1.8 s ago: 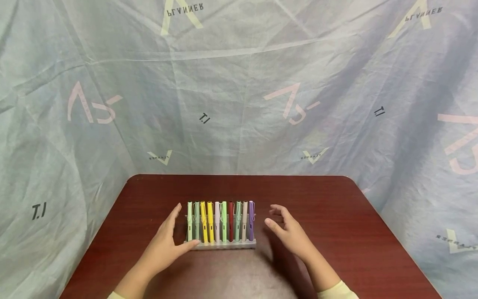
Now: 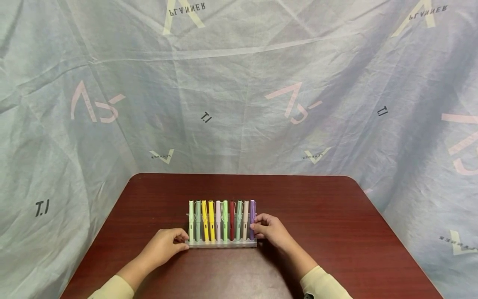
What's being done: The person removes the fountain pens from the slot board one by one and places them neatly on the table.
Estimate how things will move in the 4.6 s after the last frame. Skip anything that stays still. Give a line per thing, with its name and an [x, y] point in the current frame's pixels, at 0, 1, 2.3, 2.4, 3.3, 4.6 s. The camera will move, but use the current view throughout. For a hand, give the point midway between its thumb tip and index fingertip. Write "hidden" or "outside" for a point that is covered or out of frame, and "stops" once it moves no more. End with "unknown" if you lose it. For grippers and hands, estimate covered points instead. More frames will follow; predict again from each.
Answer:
purple fountain pen: [252, 220] [265, 219] [260, 231] stops
beige fountain pen: [246, 220] [246, 220] [246, 220] [246, 220] [246, 220] [258, 212]
right hand: [254, 226] [265, 222] [262, 232] [262, 232] [254, 222] [259, 213]

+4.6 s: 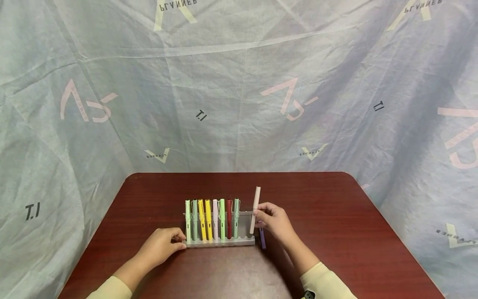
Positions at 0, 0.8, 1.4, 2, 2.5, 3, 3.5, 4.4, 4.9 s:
beige fountain pen: [255, 210] [267, 221] [266, 227] [265, 228] stops
sage green fountain pen: [236, 219] [236, 219] [236, 219] [236, 219] [236, 219] [236, 219] [236, 219] [236, 219] [245, 211]
right hand: [256, 211] [268, 222] [268, 227] [267, 228] [267, 229] [267, 220] [247, 222] [238, 225] [247, 215]

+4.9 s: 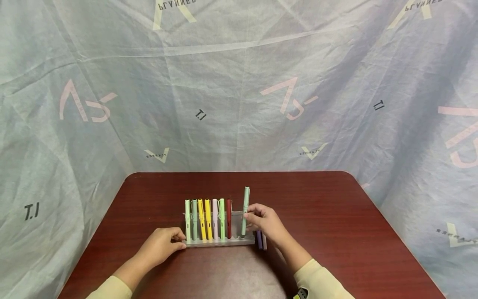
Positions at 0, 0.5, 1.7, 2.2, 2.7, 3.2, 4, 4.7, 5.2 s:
sage green fountain pen: [245, 211] [262, 209] [271, 228] stops
right hand: [246, 214] [264, 211] [273, 230] [272, 231] [272, 230] [273, 225] [249, 221] [232, 224] [231, 223]

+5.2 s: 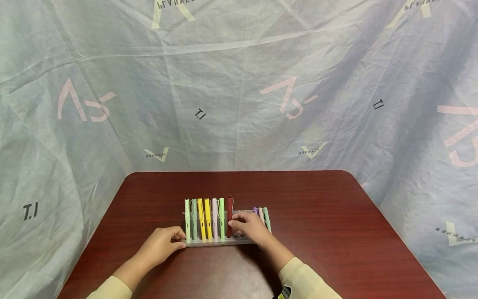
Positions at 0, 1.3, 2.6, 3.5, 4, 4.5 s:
dark red fountain pen: [230, 217] [254, 217] [276, 228] [276, 229] [275, 224] [275, 224]
right hand: [231, 223] [255, 219] [276, 228] [276, 229] [275, 218] [243, 223]

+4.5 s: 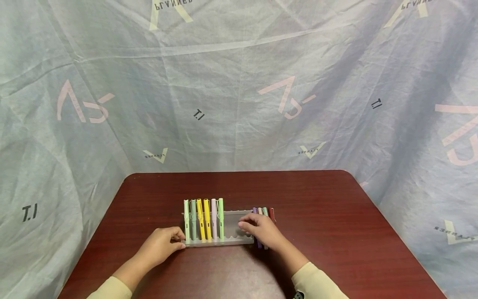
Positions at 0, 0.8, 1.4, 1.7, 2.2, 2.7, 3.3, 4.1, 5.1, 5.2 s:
light green fountain pen: [221, 218] [221, 219] [227, 213] [234, 216] [247, 216] [265, 213] [281, 216] [279, 225] stops
right hand: [242, 223] [223, 225] [229, 218] [236, 220] [249, 221] [266, 217] [283, 218] [283, 228] [281, 217] [277, 214]

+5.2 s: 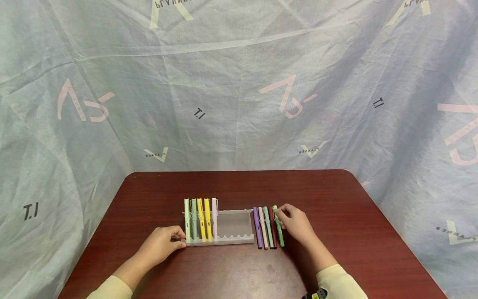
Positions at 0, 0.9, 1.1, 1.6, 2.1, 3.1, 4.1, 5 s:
pale lilac fountain pen: [214, 218] [214, 218] [214, 218] [214, 217] [220, 215] [247, 217] [283, 213] [284, 225]
right hand: [278, 213] [228, 222] [223, 223] [216, 226] [220, 222] [248, 222] [283, 216] [287, 227]

